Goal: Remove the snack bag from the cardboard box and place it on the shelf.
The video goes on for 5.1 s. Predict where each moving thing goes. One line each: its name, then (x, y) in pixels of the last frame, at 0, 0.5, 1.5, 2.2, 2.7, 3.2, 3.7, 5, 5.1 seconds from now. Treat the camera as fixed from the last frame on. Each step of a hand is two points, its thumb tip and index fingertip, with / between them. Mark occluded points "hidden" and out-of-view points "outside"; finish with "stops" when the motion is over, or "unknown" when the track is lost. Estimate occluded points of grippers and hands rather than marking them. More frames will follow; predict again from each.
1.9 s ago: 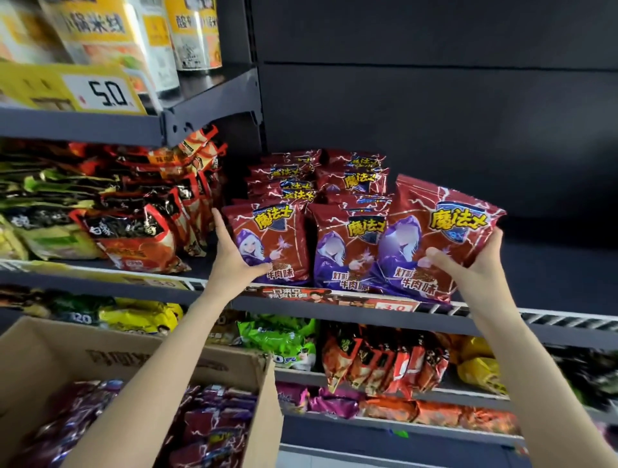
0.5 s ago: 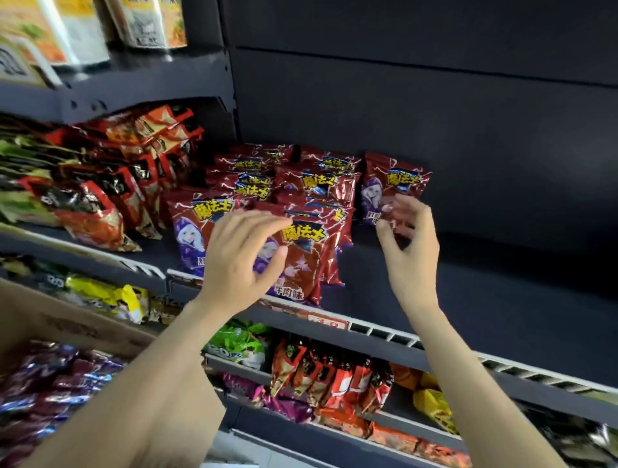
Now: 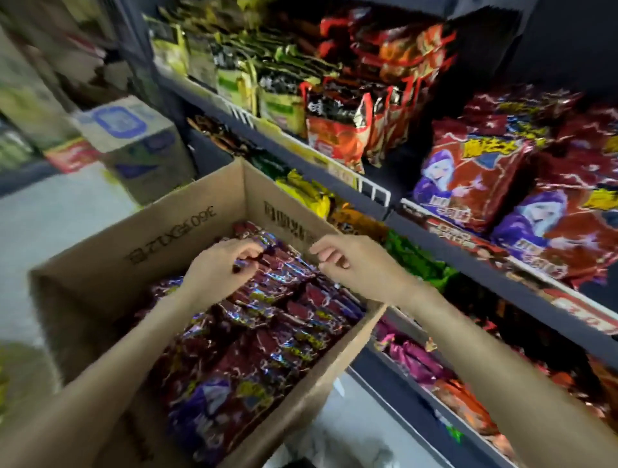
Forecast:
bunch of red and purple snack bags: hidden (186, 307) (181, 319) (195, 311) (181, 290) (247, 223) (610, 264) outside outside
bunch of red and purple snack bags: hidden (232, 304) (199, 332) (243, 287) (239, 260) (357, 222) outside outside outside
left hand: (258, 263)/(264, 250) (200, 323)/(186, 295) (177, 336)/(184, 300) (189, 331)/(194, 288) (183, 277)/(174, 253) (230, 208)/(218, 176) outside/(598, 160) outside outside
right hand: (319, 260)/(309, 249) (239, 309)/(241, 273) (198, 342)/(205, 321) (259, 258)/(274, 250) (246, 258)/(267, 222) (375, 218)/(400, 182) outside outside outside

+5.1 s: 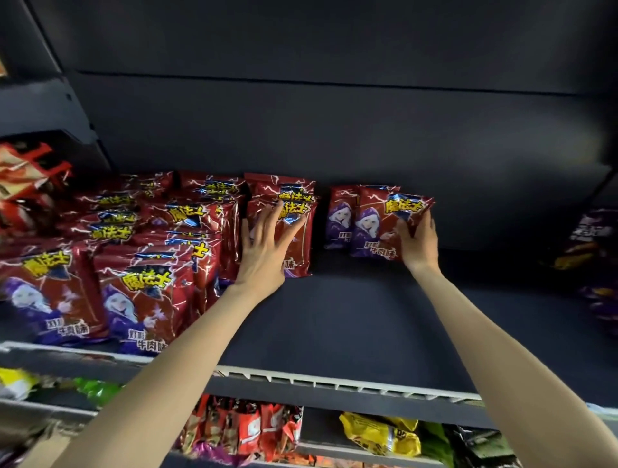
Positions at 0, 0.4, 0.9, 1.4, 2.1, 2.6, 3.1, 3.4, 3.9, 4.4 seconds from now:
bunch of red and purple snack bags: (381, 224) (352, 227) (348, 232) (342, 225) stops
left hand: (277, 264)/(300, 212) (279, 267)/(301, 217) (287, 264)/(300, 218) (136, 354)/(153, 340) outside outside outside outside outside outside
right hand: (399, 218)/(413, 204) (362, 220)/(374, 214) (359, 228)/(405, 207) (210, 338)/(200, 331) outside outside outside outside outside outside

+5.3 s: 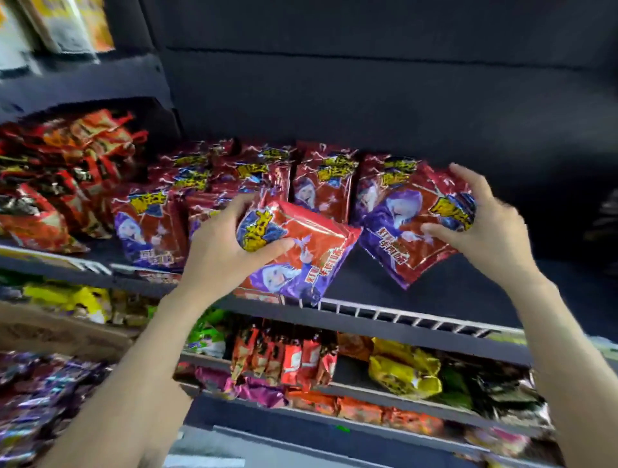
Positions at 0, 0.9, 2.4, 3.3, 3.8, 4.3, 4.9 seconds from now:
bunch of red and purple snack bags: (295, 251) (337, 208) (345, 235) (324, 201) (314, 176) stops
red and purple snack bag: hidden hidden (357, 228) (411, 224) (335, 206) (319, 228) (314, 211)
red and purple snack bag: (417, 224) (393, 224) (404, 239) stops
left hand: (294, 241)/(273, 208) (340, 216)/(340, 177) (332, 225)/(336, 175) (338, 194)/(348, 163) (296, 149)/(310, 134) (323, 265)/(323, 217) (299, 245)/(331, 197)
right hand: (420, 227)/(453, 168) (375, 222)/(400, 172) (385, 259)/(382, 225) (433, 177)/(430, 185) (311, 171)/(314, 167) (347, 196)/(352, 183) (373, 219)/(372, 193)

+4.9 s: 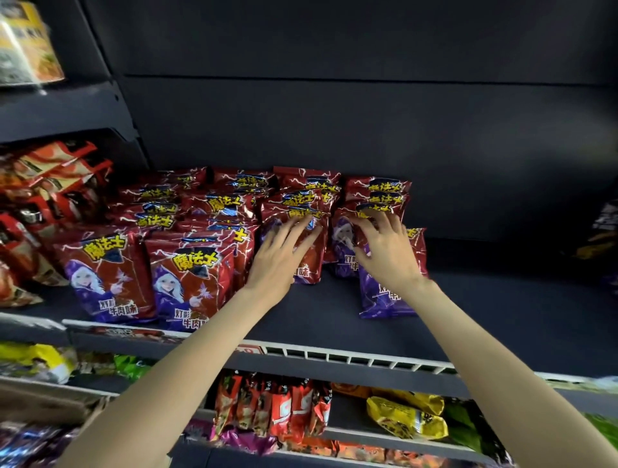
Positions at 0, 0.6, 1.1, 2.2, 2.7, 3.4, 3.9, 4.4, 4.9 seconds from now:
red and purple snack bag: (391, 273) (365, 252) (364, 231) stops
red and purple snack bag: hidden hidden hidden outside outside outside (250, 274) (304, 273) (301, 275)
red and purple snack bag: hidden hidden hidden outside outside outside (370, 275) (373, 274) (369, 278)
left hand: (280, 281)/(311, 228) (292, 290)/(304, 243) (44, 414)/(64, 407) outside outside outside (241, 265)/(210, 234) (292, 262)/(300, 226) (307, 288)/(298, 247)
right hand: (358, 250)/(355, 222) (350, 268)/(379, 229) (187, 369)/(183, 364) outside outside (46, 353)/(108, 314) (401, 250)/(405, 246) (372, 281)/(401, 230) (363, 288)/(370, 261)

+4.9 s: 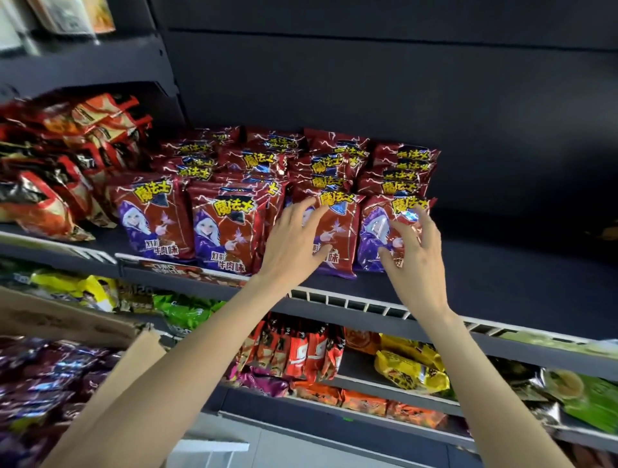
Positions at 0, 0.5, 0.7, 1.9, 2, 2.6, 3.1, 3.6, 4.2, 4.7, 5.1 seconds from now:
bunch of red and purple snack bags: hidden hidden hidden outside outside outside outside outside outside (300, 248) (408, 223)
bunch of red and purple snack bags: hidden hidden hidden (11, 439) (11, 439) (11, 439) outside outside (95, 335) (469, 258) (513, 203)
left hand: (331, 243)/(325, 204) (40, 346)/(58, 345) outside outside outside outside outside outside outside (287, 194)/(263, 165) (396, 182)/(374, 160)
right hand: (383, 245)/(392, 221) (129, 328)/(124, 329) (33, 367)/(27, 368) (30, 434)/(35, 393) (28, 434)/(40, 392) (26, 443)/(29, 403) outside/(5, 398) outside (122, 294)/(162, 261) (510, 230)/(531, 202) (520, 193)/(536, 159)

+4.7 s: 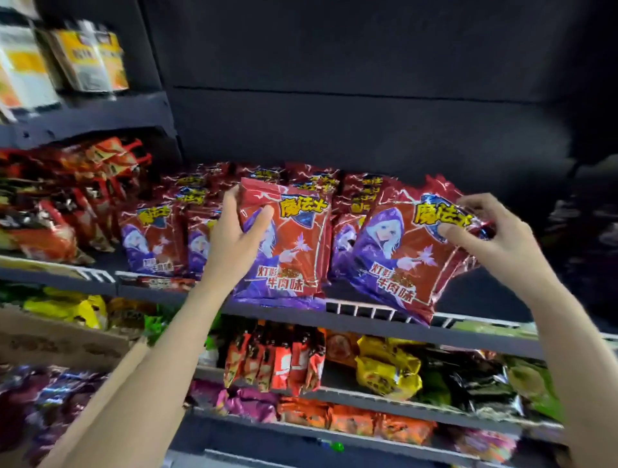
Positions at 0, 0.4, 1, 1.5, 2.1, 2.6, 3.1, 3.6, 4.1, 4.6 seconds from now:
bunch of red and purple snack bags: (282, 246) (371, 230) (424, 232) (437, 239) (444, 247) (452, 245) hidden hidden hidden hidden
bunch of red and purple snack bags: (410, 249) (456, 215) (438, 200) (438, 189) (438, 189) (438, 189) hidden hidden hidden hidden
left hand: (271, 205)/(254, 185) (360, 198)/(343, 183) (406, 207)/(386, 191) (420, 225)/(410, 190) (426, 237)/(415, 202) (281, 282)/(283, 283) outside outside outside outside
right hand: (437, 226)/(451, 206) (460, 206)/(470, 180) (440, 195)/(440, 170) (437, 245)/(460, 197) (449, 237)/(462, 207) (332, 266)/(322, 267) (25, 379)/(22, 377) outside outside outside

